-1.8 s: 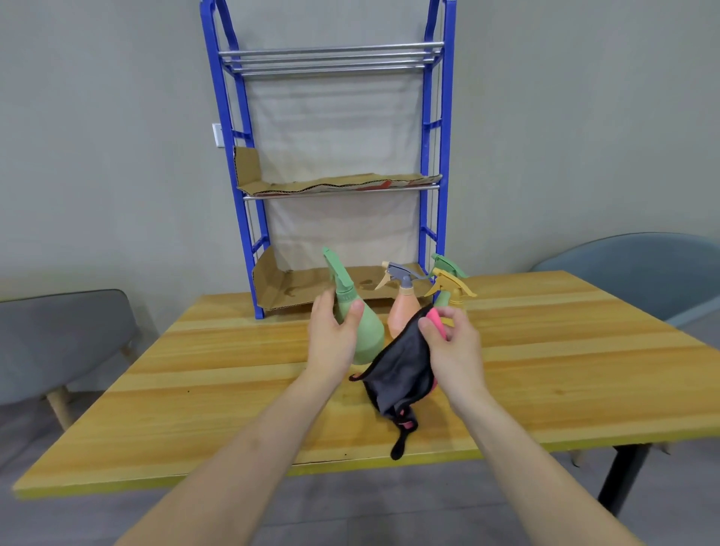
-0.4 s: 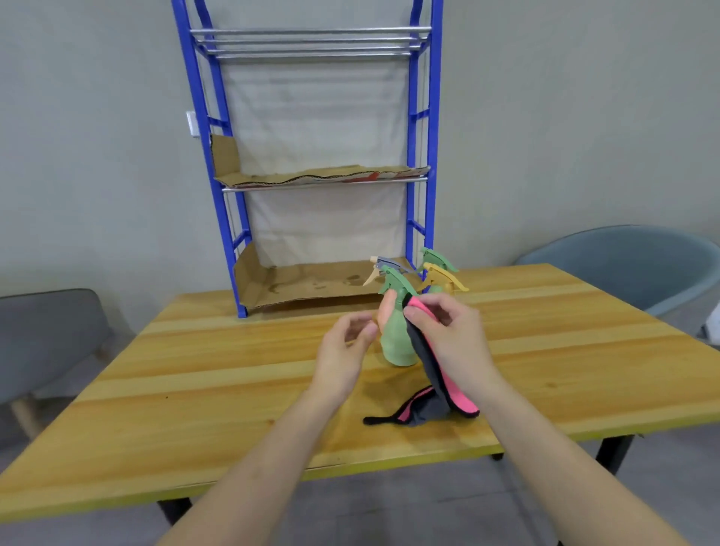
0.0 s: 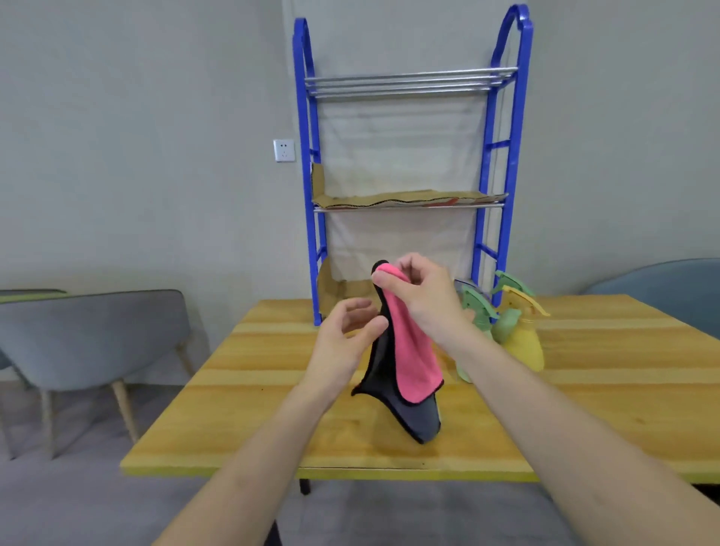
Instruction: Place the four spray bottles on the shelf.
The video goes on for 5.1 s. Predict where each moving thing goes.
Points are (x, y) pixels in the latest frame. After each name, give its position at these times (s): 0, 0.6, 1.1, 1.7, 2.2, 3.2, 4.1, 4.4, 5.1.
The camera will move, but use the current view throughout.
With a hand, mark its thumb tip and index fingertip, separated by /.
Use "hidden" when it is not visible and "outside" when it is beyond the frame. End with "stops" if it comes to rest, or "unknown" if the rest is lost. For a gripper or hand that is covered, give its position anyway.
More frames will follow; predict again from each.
pink and dark gray cloth: (405, 355) (280, 343) (258, 393) (256, 426) (239, 436) (239, 436) (239, 436) (239, 436) hidden
green spray bottle: (478, 324) (478, 324) (478, 324) (478, 324) (478, 324) (483, 342) (382, 348) (371, 342) (351, 276)
yellow spray bottle: (522, 340) (522, 340) (522, 340) (522, 340) (522, 340) (524, 341) (421, 343) (403, 334) (387, 283)
left hand: (383, 319)/(372, 303) (264, 328)/(249, 312) (235, 383)/(228, 371) (237, 430)/(230, 433) (327, 397)/(326, 387) (497, 340)/(465, 311) (387, 345)/(367, 323) (380, 339)/(359, 324) (357, 272)/(345, 266)
right hand: (373, 277)/(394, 284) (271, 246)/(293, 262) (275, 323)/(283, 332) (261, 419)/(261, 415) (357, 401)/(356, 386) (528, 337)/(537, 319) (415, 342)/(428, 326) (397, 332)/(406, 321) (387, 274)/(392, 275)

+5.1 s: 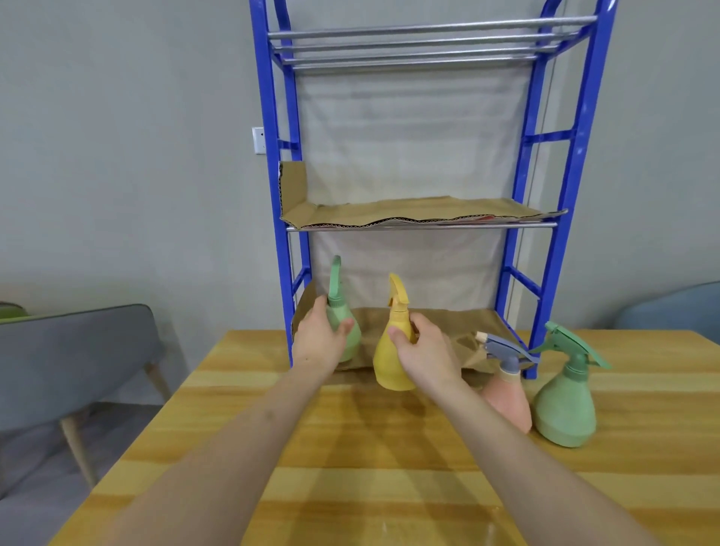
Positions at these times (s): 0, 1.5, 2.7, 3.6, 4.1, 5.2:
yellow spray bottle: (393, 349) (378, 318) stops
left hand: (351, 317)/(334, 307) (344, 330)/(322, 303) (345, 331)/(318, 304) (347, 339)/(329, 312) (395, 415)/(384, 386) (533, 391)/(494, 373)
right hand: (392, 324)/(398, 322) (370, 327)/(390, 302) (369, 327)/(392, 303) (379, 335)/(396, 311) (454, 404)/(450, 385) (570, 393)/(572, 369)

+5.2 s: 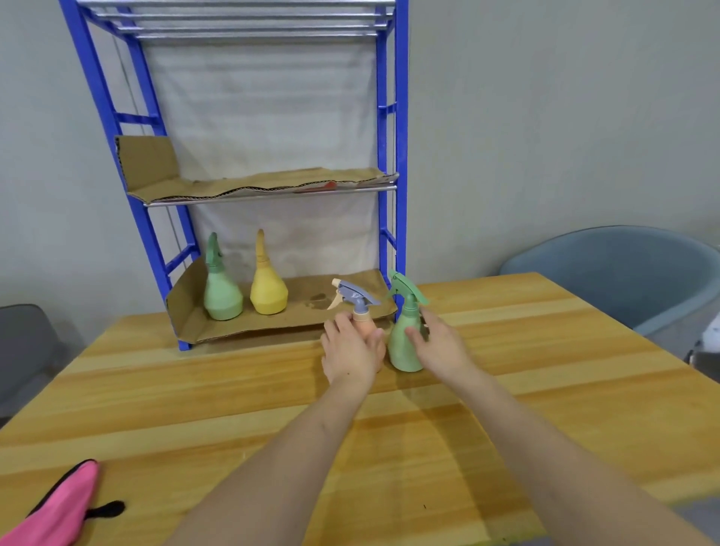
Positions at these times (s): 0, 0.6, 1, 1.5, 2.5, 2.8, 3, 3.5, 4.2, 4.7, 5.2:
pink spray bottle: (363, 328) (335, 356) (319, 359) (303, 294) (315, 279) stops
green spray bottle: (406, 338) (375, 352) (359, 353) (350, 292) (350, 281) stops
left hand: (379, 329)/(351, 319) (333, 348)/(321, 329) (318, 349)/(306, 329) (301, 285)/(297, 282) (319, 291)/(296, 262) stops
right hand: (408, 327)/(416, 309) (367, 343)/(379, 332) (351, 337)/(363, 320) (341, 276)/(353, 273) (341, 289)/(357, 269) stops

